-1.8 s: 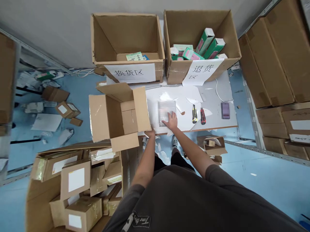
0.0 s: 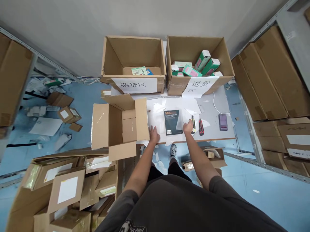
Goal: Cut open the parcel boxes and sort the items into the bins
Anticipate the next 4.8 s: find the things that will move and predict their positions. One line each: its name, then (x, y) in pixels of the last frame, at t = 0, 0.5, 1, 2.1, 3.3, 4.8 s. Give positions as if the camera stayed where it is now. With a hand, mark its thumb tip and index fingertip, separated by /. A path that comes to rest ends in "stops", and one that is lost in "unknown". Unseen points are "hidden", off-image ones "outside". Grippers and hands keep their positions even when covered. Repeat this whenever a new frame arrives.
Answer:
dark-covered book: (173, 122) (173, 122) (171, 121) (162, 106) (163, 98) (162, 95)
left hand: (157, 134)/(156, 127) (169, 136)/(169, 126) (168, 136)/(168, 126) (160, 125)/(145, 105) (165, 124)/(154, 103) (164, 123)/(157, 102)
right hand: (185, 123)/(187, 119) (177, 126)/(179, 122) (175, 122)/(179, 121) (169, 121)/(174, 106) (161, 134)/(160, 119) (159, 119)/(161, 105)

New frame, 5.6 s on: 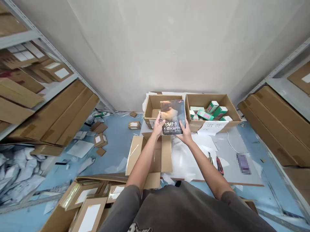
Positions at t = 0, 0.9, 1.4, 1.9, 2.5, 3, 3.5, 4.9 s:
white wrapping paper: (186, 158) (186, 158) (186, 158) (188, 156) (166, 163) (152, 163) (159, 161) (159, 161)
open cardboard box with flaps: (153, 157) (153, 157) (153, 157) (153, 157) (153, 157) (154, 154) (162, 153) outside
left hand: (167, 117)/(161, 109) (171, 128)/(169, 119) (185, 164)/(188, 157) (176, 164)/(178, 161) (168, 167)/(171, 159) (145, 180)/(147, 172) (152, 176)/(154, 175) outside/(290, 230)
right hand: (173, 133)/(179, 119) (180, 133)/(184, 122) (194, 161)/(196, 154) (198, 162)/(197, 162) (169, 159)/(166, 158) (152, 155)/(154, 147) (166, 176)/(166, 165) outside

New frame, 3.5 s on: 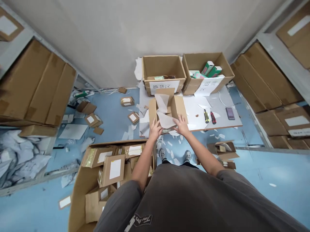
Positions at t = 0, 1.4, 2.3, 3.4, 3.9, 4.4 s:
open cardboard box with flaps: (167, 112) (198, 151) stops
small taped parcel with white label: hidden hidden outside (115, 217) (147, 146) (186, 111)
left hand: (162, 129)/(164, 129) (253, 148)/(258, 140) (127, 214)/(107, 221) (135, 208)/(124, 213) (161, 155)/(151, 151) (184, 125)/(183, 118)
right hand: (173, 128)/(173, 120) (272, 163)/(284, 157) (135, 181)/(117, 181) (135, 200)/(124, 205) (163, 149)/(154, 145) (189, 124)/(187, 117)

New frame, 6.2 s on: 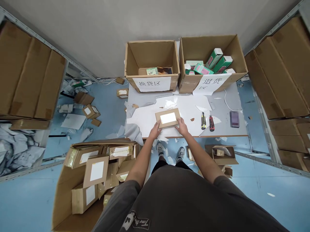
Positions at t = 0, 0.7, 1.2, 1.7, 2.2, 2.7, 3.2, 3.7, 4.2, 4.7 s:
left hand: (161, 129)/(160, 120) (159, 117)/(158, 113) (164, 124)/(161, 116) (165, 125)/(162, 116) (162, 116)/(159, 112) (166, 124)/(163, 114) (162, 116)/(159, 110) (165, 126)/(161, 117) (159, 112)/(157, 110) (168, 119)/(162, 113)
right hand: (175, 126)/(176, 119) (179, 116)/(178, 112) (177, 124)/(178, 116) (177, 123)/(179, 115) (180, 115)/(179, 112) (177, 124)/(177, 116) (180, 116)/(180, 112) (176, 128)/(176, 120) (180, 114)/(178, 112) (195, 120)/(195, 116)

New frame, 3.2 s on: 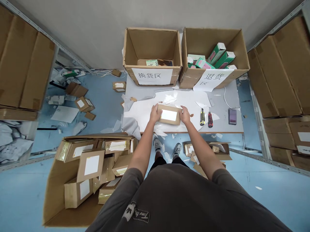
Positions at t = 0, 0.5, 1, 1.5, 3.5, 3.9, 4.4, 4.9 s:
yellow and black utility knife: (202, 117) (202, 117) (202, 117) (202, 117) (165, 106) (176, 120) (180, 125) (169, 110)
left hand: (162, 111)/(158, 105) (164, 121)/(160, 112) (158, 107)/(156, 104) (167, 114)/(161, 108) (166, 114)/(163, 103) stops
right hand: (179, 112)/(179, 107) (175, 124)/(175, 116) (180, 109)/(177, 107) (194, 117)/(195, 112) (166, 113)/(167, 104) (178, 125)/(176, 119) (181, 127)/(181, 120) (169, 114)/(170, 108)

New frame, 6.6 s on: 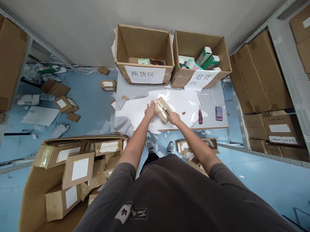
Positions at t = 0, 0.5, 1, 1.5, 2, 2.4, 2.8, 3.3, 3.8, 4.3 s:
yellow and black utility knife: (166, 112) (166, 113) (173, 122) (173, 123) (179, 122) (179, 122) (178, 120) (177, 120) (168, 114) (166, 114)
left hand: (160, 112)/(155, 101) (161, 112)/(156, 101) (160, 112)/(157, 102) (160, 112)/(157, 103) (162, 120)/(168, 116) (165, 123)/(167, 118) (165, 122)/(168, 116) (166, 122)/(166, 113) (164, 122)/(162, 109) (165, 123)/(162, 114)
right hand: (168, 115)/(166, 110) (169, 120)/(168, 115) (176, 127)/(173, 121) (174, 130)/(172, 120) (180, 125)/(179, 122) (179, 124)/(177, 122) (179, 122)/(177, 120) (178, 123)/(177, 120) (170, 117)/(169, 115) (169, 117)/(169, 116)

